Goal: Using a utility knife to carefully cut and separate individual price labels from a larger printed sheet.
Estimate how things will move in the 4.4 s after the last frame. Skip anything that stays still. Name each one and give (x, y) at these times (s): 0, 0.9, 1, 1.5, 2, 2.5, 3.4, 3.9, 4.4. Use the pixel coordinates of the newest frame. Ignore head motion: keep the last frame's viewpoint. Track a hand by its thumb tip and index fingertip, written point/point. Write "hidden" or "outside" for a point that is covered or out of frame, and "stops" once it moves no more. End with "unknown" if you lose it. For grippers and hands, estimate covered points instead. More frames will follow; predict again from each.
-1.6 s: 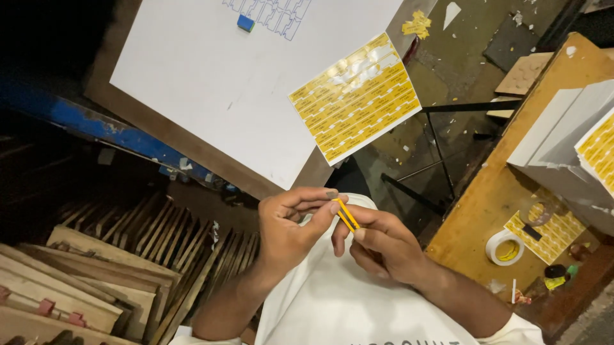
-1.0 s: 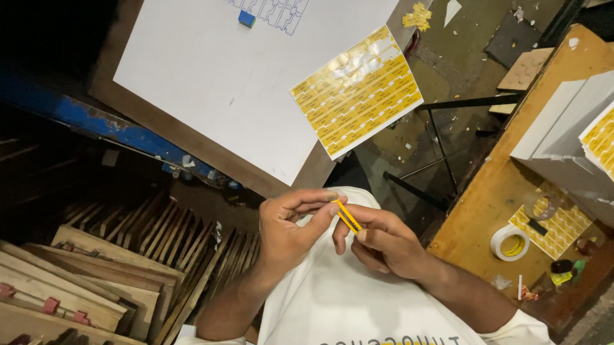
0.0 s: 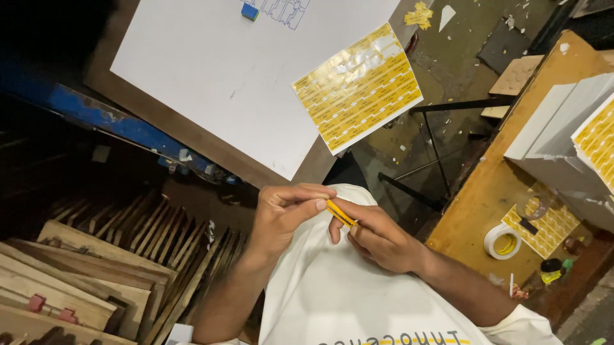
yellow utility knife: (341, 213) (334, 206) (334, 206) (332, 198) (298, 162) hidden hidden hidden (346, 154)
left hand: (320, 203)/(327, 195) (314, 197)/(321, 189) (314, 197)/(321, 189) (308, 187)/(313, 178) (275, 142)/(294, 133) (286, 146)/(302, 139) (279, 150)/(296, 142) (278, 153)/(291, 144) (296, 160)/(297, 155)
right hand: (357, 230)/(324, 196) (353, 225)/(315, 195) (351, 224)/(315, 191) (338, 199)/(320, 199) (300, 161)/(312, 160) (295, 159)/(304, 160) (286, 159)/(301, 163) (294, 167)/(298, 163) (348, 162)/(342, 156)

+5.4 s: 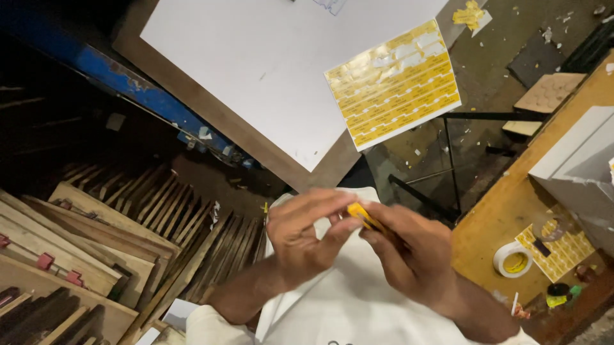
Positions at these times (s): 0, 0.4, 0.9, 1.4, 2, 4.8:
yellow utility knife: (366, 218) (336, 210) (333, 230) (352, 279) (363, 201) hidden
left hand: (355, 219)/(350, 195) (323, 216)/(316, 193) (316, 234)/(305, 205) (334, 281)/(329, 258) (271, 176)/(269, 178) (316, 167)/(312, 162)
right hand: (368, 231)/(367, 203) (346, 229)/(336, 195) (354, 252)/(336, 214) (367, 303)/(362, 247) (365, 213)/(362, 190) (600, 212)/(602, 204)

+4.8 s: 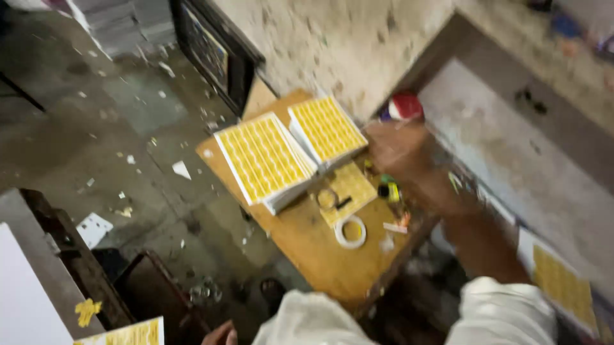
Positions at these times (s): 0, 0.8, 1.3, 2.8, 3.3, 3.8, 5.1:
yellow utility knife: hidden (148, 304) (171, 295) (133, 219) (137, 208) (138, 227) (138, 235)
sheet of yellow price labels: (125, 334) (125, 334) (95, 263) (10, 315) (16, 335) (37, 327) (46, 313)
left hand: (232, 323)/(228, 319) (187, 275)/(184, 273) (175, 300)/(156, 297) (118, 278)/(89, 287) (105, 286)/(94, 275) (118, 272)/(106, 270) (112, 273)/(104, 264)
right hand: (388, 152)/(382, 145) (234, 229)/(227, 222) (162, 213)/(145, 202) (141, 224)/(139, 228) (137, 216)/(151, 218) (138, 230)/(138, 224) (148, 228)/(127, 239)

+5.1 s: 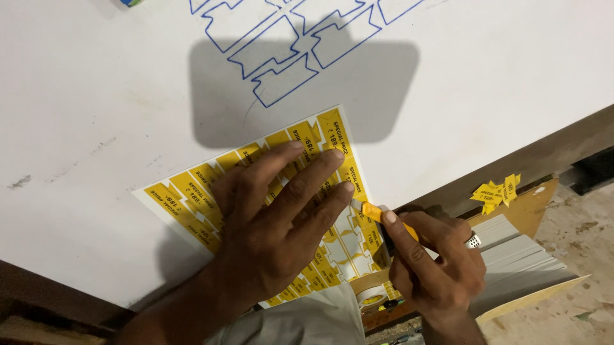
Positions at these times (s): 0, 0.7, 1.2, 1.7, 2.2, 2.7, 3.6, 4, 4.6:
yellow utility knife: (391, 221) (380, 210) (447, 219) (419, 221) (375, 225) (395, 232) (559, 288) (572, 299) (396, 254)
sheet of yellow price labels: (273, 209) (277, 213) (353, 251) (347, 251) (250, 268) (219, 277) (222, 282) (254, 307) (251, 285)
small yellow price label: (352, 180) (352, 180) (352, 180) (352, 180) (352, 180) (340, 206) (458, 242) hidden hidden
left hand: (332, 210)/(346, 188) (345, 211)/(343, 190) (414, 233)/(415, 227) (399, 247)/(411, 232) (328, 229)/(308, 209) (317, 247)/(303, 242) (312, 251)/(307, 229) (331, 258)/(341, 227) (330, 252)/(349, 223)
right hand: (404, 238)/(390, 211) (401, 232)/(393, 211) (440, 242)/(438, 227) unknown

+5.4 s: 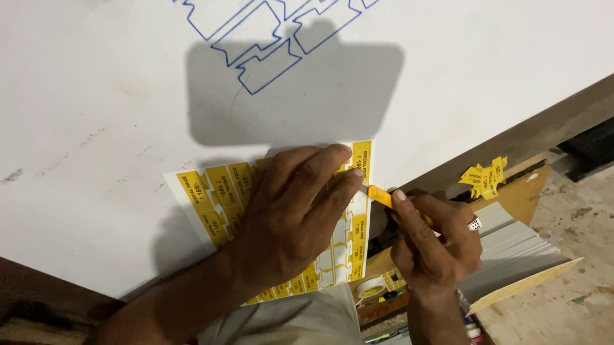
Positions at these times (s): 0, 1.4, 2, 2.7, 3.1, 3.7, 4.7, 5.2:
yellow utility knife: (393, 202) (385, 200) (429, 202) (454, 191) (497, 218) (583, 248) (391, 203) (386, 200)
sheet of yellow price labels: (283, 220) (282, 225) (285, 227) (278, 234) (287, 227) (293, 223) (234, 143) (225, 138)
small yellow price label: (362, 159) (362, 159) (362, 163) (371, 174) (414, 210) (511, 209) hidden hidden
left hand: (343, 198)/(356, 170) (347, 192)/(348, 182) (345, 192)/(345, 183) (352, 195)/(347, 170) (357, 190)/(353, 181) (358, 208)/(370, 175) (325, 181)/(336, 161) (324, 186)/(334, 165)
right hand: (402, 212)/(399, 195) (390, 205)/(397, 192) (438, 213)/(439, 189) (383, 185)/(426, 150) (426, 210)/(457, 177) (514, 208)/(556, 194) (391, 220)/(382, 196) (388, 217)/(379, 190)

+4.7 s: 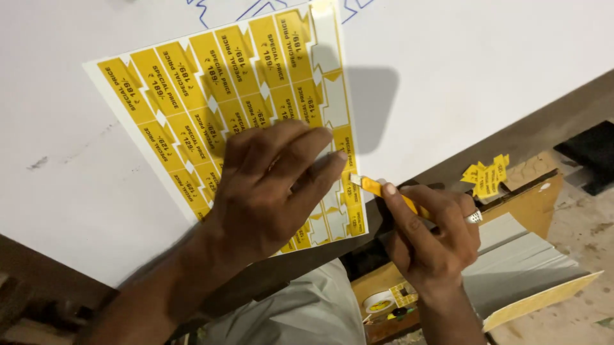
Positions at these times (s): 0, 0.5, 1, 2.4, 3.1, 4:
yellow utility knife: (395, 196) (390, 193) (391, 194) (387, 186) (420, 218) (402, 221)
small yellow price label: (344, 146) (344, 146) (344, 146) (342, 142) (379, 196) hidden
left hand: (330, 172)/(340, 152) (329, 177)/(339, 156) (329, 182)/(343, 158) (329, 166)/(323, 164) (345, 222)/(350, 220) (343, 202)/(356, 187)
right hand: (396, 214)/(386, 188) (393, 211)/(383, 183) (394, 206)/(385, 182) (390, 194)/(384, 177) (409, 213)/(426, 181) (406, 237)/(391, 210)

